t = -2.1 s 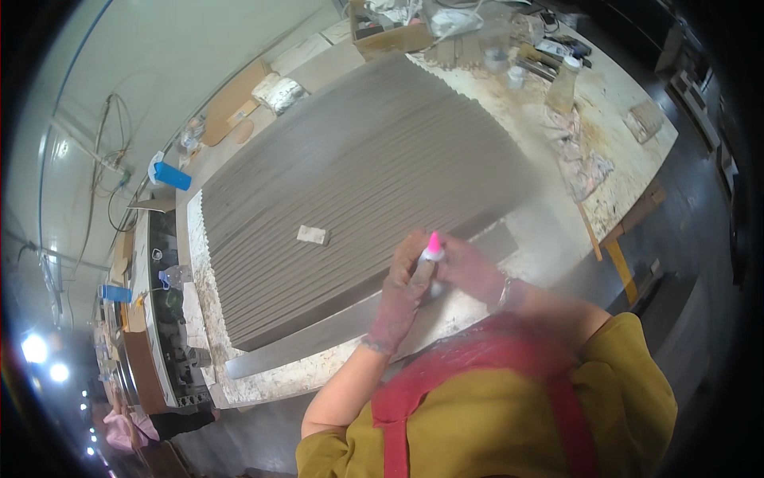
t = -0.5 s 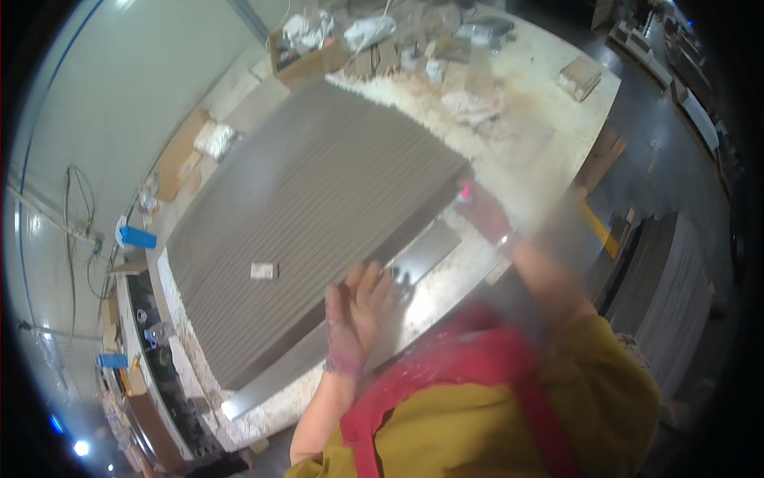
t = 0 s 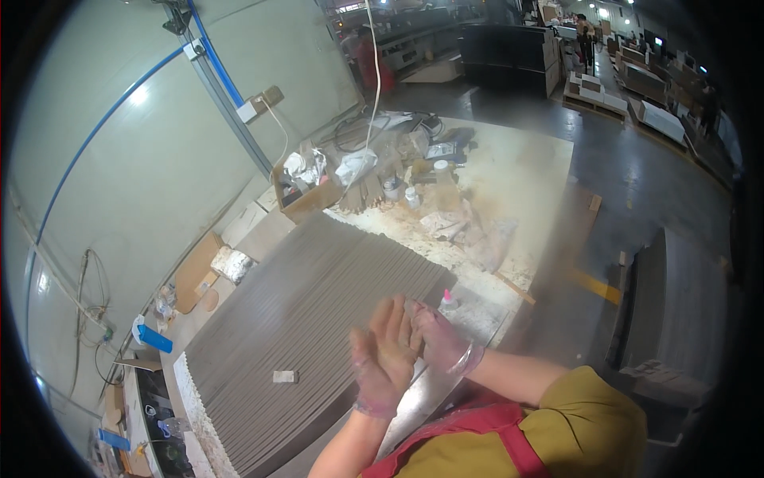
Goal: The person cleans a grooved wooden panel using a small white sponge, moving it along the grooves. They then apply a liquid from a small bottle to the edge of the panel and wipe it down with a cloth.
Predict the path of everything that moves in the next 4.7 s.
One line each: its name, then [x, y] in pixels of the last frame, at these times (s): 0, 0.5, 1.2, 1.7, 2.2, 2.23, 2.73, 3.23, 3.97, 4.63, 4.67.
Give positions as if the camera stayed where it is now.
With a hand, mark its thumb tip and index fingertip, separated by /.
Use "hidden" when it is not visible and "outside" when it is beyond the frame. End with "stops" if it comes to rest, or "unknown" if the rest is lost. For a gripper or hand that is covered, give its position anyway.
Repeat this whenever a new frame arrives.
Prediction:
small white glue bottle: [449, 305] [449, 305] [449, 305] [449, 305] [449, 305] [449, 305] [449, 305] [449, 305] [449, 305] [474, 296] [478, 297]
pink bottle cap: [448, 295] [448, 295] [448, 295] [448, 295] [448, 295] [448, 295] [448, 295] [448, 295] [448, 295] [475, 279] [479, 280]
long narrow gray wooden panel: [350, 428] [350, 428] [350, 428] [350, 428] [350, 428] [350, 428] [350, 428] [350, 428] [374, 417] [356, 425] [355, 424]
stained pink work glove: [384, 355] [373, 396] [353, 435] [466, 212] [388, 205] [384, 201] [361, 207] [314, 174] hidden hidden hidden
left hand: [354, 332]/[390, 303] [364, 394]/[389, 355] [377, 426]/[382, 396] [237, 454]/[237, 445] [312, 425]/[342, 413] [302, 418]/[336, 400] [327, 397]/[304, 377] [340, 407]/[336, 406] [377, 432]/[360, 407] [374, 431]/[352, 414] [375, 427]/[354, 410]
right hand: [414, 311]/[394, 305] [400, 314]/[389, 327] [393, 402]/[394, 389] [461, 246]/[450, 246] [410, 166]/[406, 178] [407, 165]/[401, 176] [373, 173]/[365, 181] [309, 156]/[313, 158] [488, 287]/[486, 271] [476, 300]/[473, 295] [482, 301]/[478, 296]

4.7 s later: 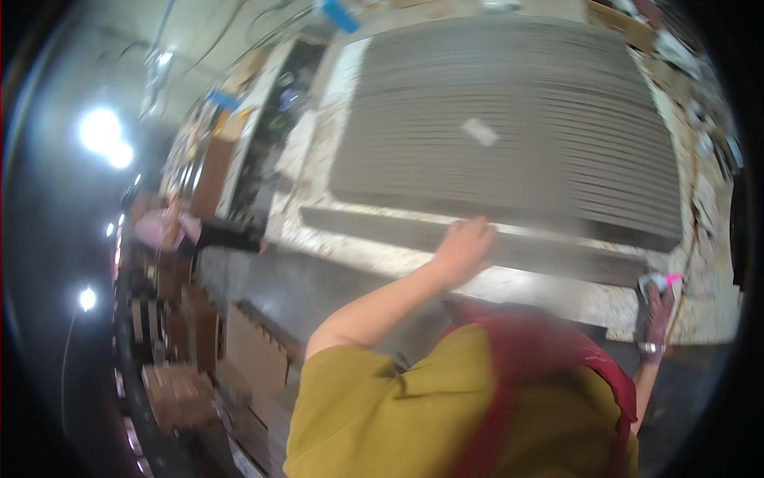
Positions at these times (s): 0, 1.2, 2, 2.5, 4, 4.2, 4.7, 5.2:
small white glue bottle: [655, 283] [641, 295] [633, 320] [640, 290] [697, 393] [647, 435] [662, 420] [652, 244]
pink bottle cap: [673, 278] [657, 280] [652, 282] [648, 284] [631, 399] hidden hidden hidden
long narrow gray wooden panel: [475, 243] [538, 231] [532, 234] stops
left hand: [486, 263]/[491, 233] [582, 238]/[588, 231] [632, 312]/[636, 296] [620, 273]/[624, 264] [614, 396]/[607, 396] [585, 383]/[576, 388] [635, 388]/[626, 398] [648, 248]/[655, 238]
right hand: [649, 285]/[650, 276] [628, 296]/[630, 285] [618, 332]/[605, 317] [623, 301]/[631, 280] [689, 393]/[689, 387] [639, 432]/[640, 425] [652, 420]/[658, 413] [640, 278]/[638, 259]

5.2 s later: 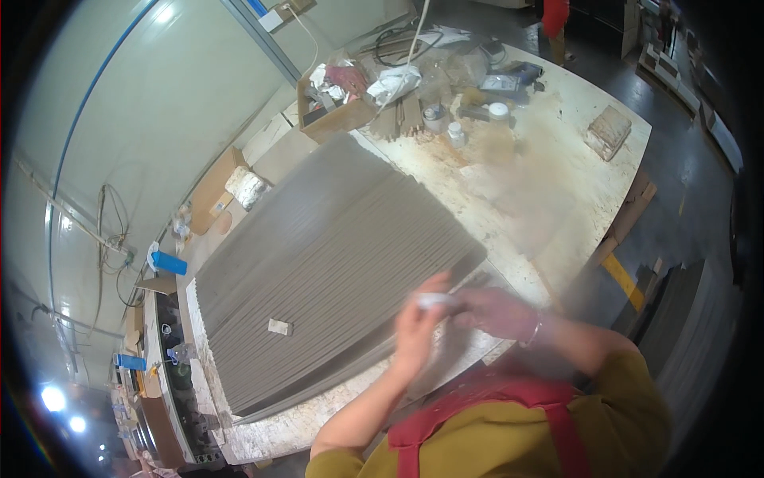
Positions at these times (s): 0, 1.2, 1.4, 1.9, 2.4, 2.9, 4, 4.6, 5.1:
small white glue bottle: [433, 301] [323, 329] [318, 341] [317, 337] [318, 335] [318, 341] [469, 346] [529, 341] [509, 323]
small metal blade: hidden hidden hidden hidden hidden hidden [521, 392] [561, 319] [512, 297]
left hand: [439, 302]/[442, 287] [333, 327]/[328, 321] [328, 336]/[323, 333] [327, 334]/[323, 330] [329, 332]/[326, 329] [329, 339]/[326, 335] [475, 352]/[478, 344] [534, 346]/[534, 342] [518, 331]/[516, 320]
right hand: [457, 323]/[450, 307] [348, 121]/[345, 115] [336, 128]/[332, 121] [444, 113]/[446, 108] [455, 111]/[453, 106] [446, 104]/[452, 99] [525, 386]/[522, 390] [571, 327]/[564, 317] [552, 305]/[526, 293]

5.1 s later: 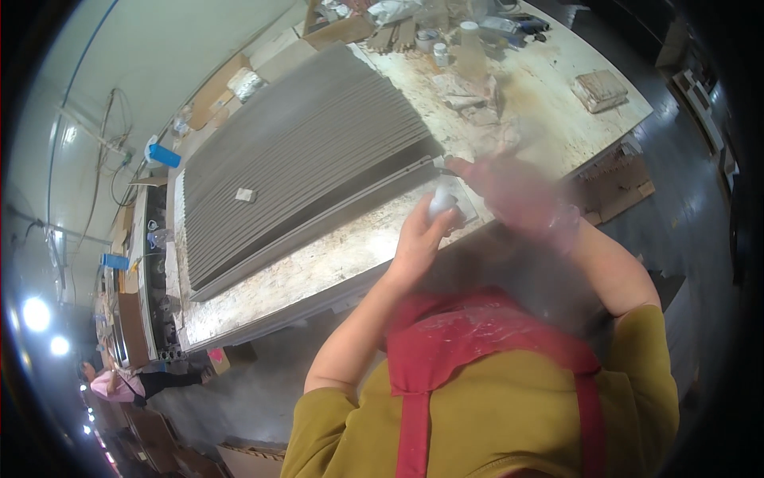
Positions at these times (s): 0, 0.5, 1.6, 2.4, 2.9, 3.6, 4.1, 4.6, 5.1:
small white glue bottle: [443, 202] [400, 214] [485, 241] [489, 243] stops
small metal blade: [441, 164] [446, 97] [496, 229] stops
left hand: [451, 211]/[452, 203] [413, 221]/[419, 210] [490, 244]/[490, 246] [494, 246]/[497, 245] [496, 247]/[500, 246] [493, 251]/[495, 244] [486, 239]/[489, 239] [487, 239]/[492, 241] [488, 239]/[497, 244]
right hand: [485, 185]/[455, 162] [488, 142]/[450, 112] [512, 243]/[509, 230] [511, 241]/[512, 240] [506, 238]/[511, 235] [511, 241]/[515, 235] [507, 242]/[510, 240] [506, 242]/[509, 237] [507, 242]/[506, 232]

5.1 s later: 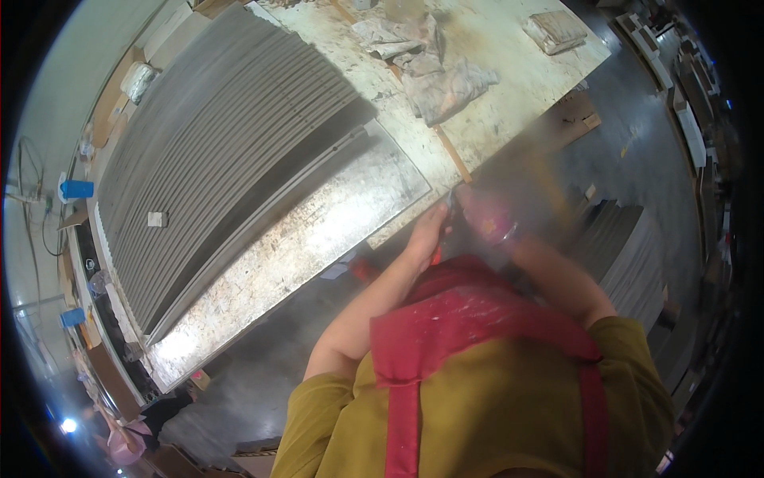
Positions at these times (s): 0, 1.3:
small white glue bottle: [446, 208] [452, 229]
left hand: [442, 204]/[452, 206] [449, 231]/[459, 222]
right hand: [464, 205]/[462, 194] [488, 193]/[485, 185]

